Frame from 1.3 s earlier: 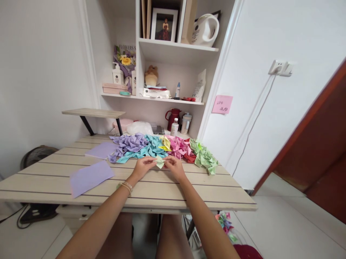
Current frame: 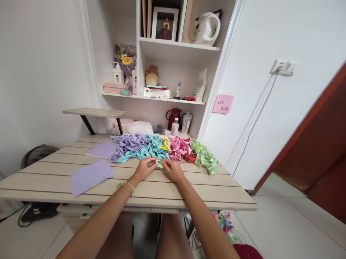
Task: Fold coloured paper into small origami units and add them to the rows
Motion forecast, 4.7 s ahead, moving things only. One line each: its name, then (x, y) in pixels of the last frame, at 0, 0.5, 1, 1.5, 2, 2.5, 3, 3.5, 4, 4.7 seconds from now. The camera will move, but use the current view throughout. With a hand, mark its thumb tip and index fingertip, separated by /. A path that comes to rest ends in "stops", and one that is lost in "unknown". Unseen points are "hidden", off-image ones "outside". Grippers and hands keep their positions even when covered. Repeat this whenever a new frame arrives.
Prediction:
left hand: (158, 165)/(159, 161) (158, 164)/(156, 162) (159, 165)/(159, 166) (151, 156)/(150, 157) (156, 161)/(155, 161) (156, 161)/(155, 161) (157, 163)/(158, 163) (157, 164)/(158, 164) (158, 166)/(159, 166) (160, 171)/(160, 167)

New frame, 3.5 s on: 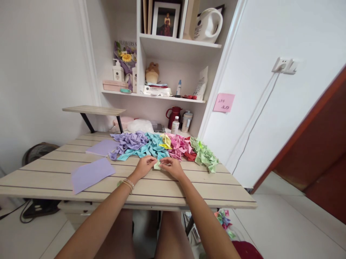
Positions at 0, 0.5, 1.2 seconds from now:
left hand: (157, 162)/(158, 162) (158, 164)/(159, 164) (160, 169)/(160, 165)

